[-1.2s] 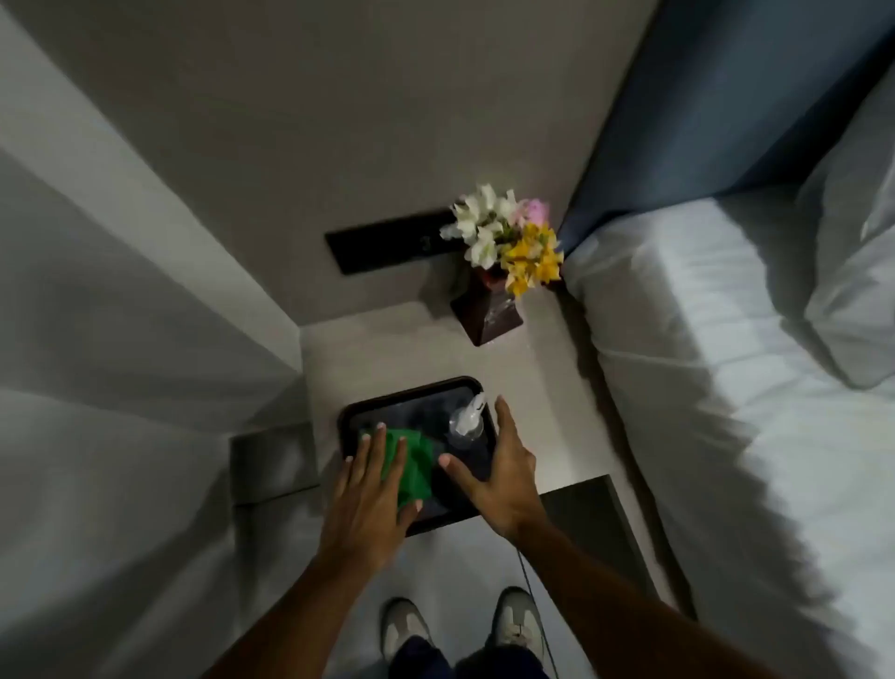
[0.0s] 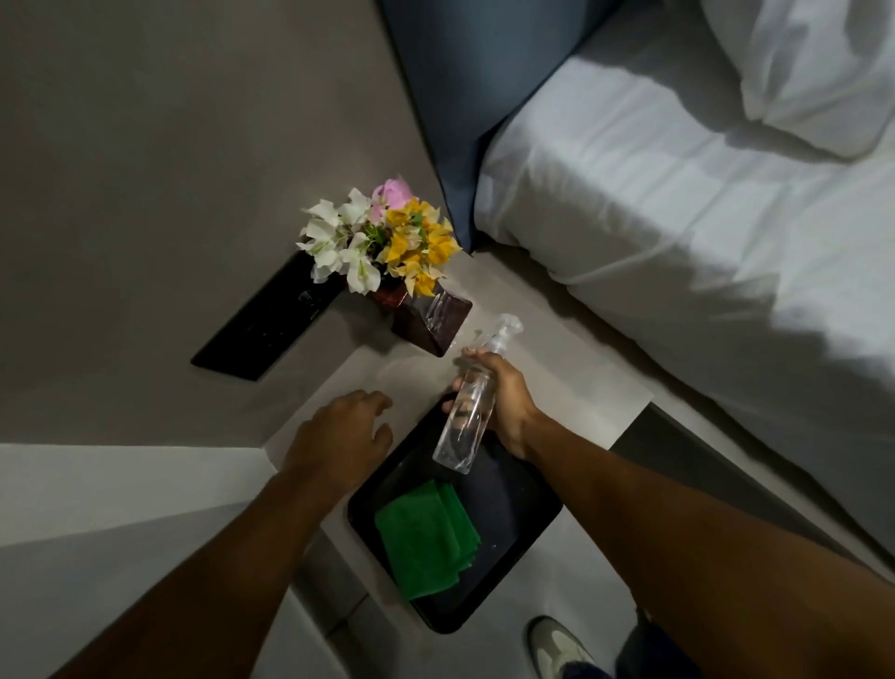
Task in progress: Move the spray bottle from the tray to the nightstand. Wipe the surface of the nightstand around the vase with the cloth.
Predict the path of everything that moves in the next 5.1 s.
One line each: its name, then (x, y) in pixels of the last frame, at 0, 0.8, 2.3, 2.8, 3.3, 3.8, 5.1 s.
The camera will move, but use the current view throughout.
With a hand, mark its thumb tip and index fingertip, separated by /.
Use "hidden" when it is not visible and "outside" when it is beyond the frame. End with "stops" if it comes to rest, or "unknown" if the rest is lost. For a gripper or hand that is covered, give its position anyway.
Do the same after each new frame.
clear spray bottle: (473, 402) (451, 374) (326, 419) (329, 426) stops
green cloth: (425, 538) (425, 538) (425, 538) (427, 544) (416, 538) (456, 423) (444, 324)
left hand: (387, 426)/(390, 403) (481, 586)/(453, 522) (464, 604)/(446, 521) (433, 595)/(376, 525) (409, 577)/(380, 520) (424, 423)/(432, 370) (428, 309)/(402, 211)
right hand: (472, 358)/(459, 362) (447, 340)/(437, 338) (330, 446)/(323, 405) (448, 598)/(407, 520) (419, 553)/(397, 511) (466, 438)/(449, 404) (425, 329)/(450, 306)

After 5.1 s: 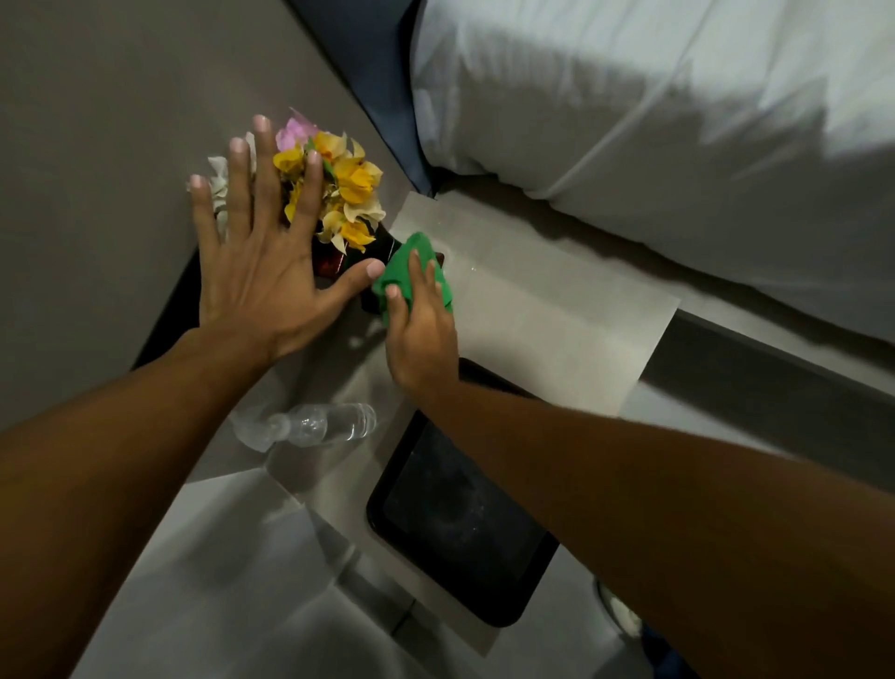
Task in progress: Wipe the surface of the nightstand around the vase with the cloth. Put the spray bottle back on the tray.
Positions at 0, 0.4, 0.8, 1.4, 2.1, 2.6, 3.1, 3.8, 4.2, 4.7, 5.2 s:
green cloth: (413, 277) (415, 245) (418, 271) (423, 276) (433, 264) (430, 259) (427, 274) (450, 384) (465, 553) (444, 492) (446, 494)
left hand: (378, 258)/(310, 142) (380, 262)/(313, 146) (381, 259)/(308, 145) (384, 256)/(307, 142) (385, 258)/(306, 146) (383, 253)/(302, 143) (377, 252)/(304, 145) (365, 297)/(264, 209) (356, 403)/(259, 336) (415, 574)/(355, 541) (465, 567)/(407, 506)
right hand: (391, 289)/(416, 255) (398, 249)/(418, 217) (401, 264)/(422, 235) (389, 294)/(411, 256) (400, 254)/(427, 226) (396, 276)/(415, 243) (391, 279)/(414, 248) (467, 350)/(433, 362) (422, 482)/(417, 538) (465, 554)/(422, 502) (378, 438)/(363, 401)

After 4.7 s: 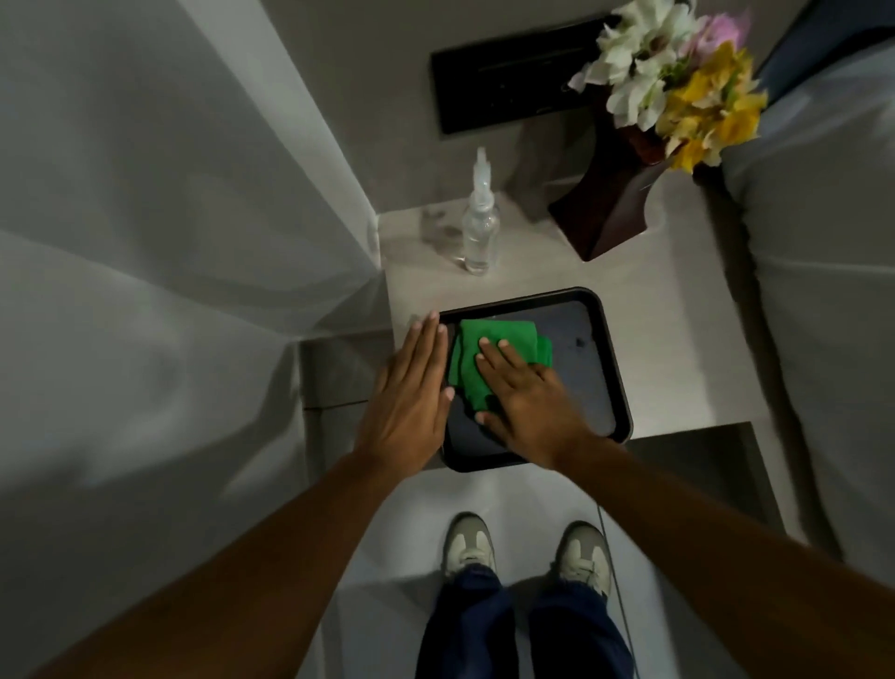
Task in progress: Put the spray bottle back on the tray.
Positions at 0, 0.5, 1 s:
clear spray bottle: (480, 224) (480, 224) (567, 243)
left hand: (449, 383)/(439, 324) (463, 414)/(468, 343) (477, 436)/(468, 342)
right hand: (481, 406)/(480, 351) (511, 283)/(519, 250) (522, 260)/(544, 232)

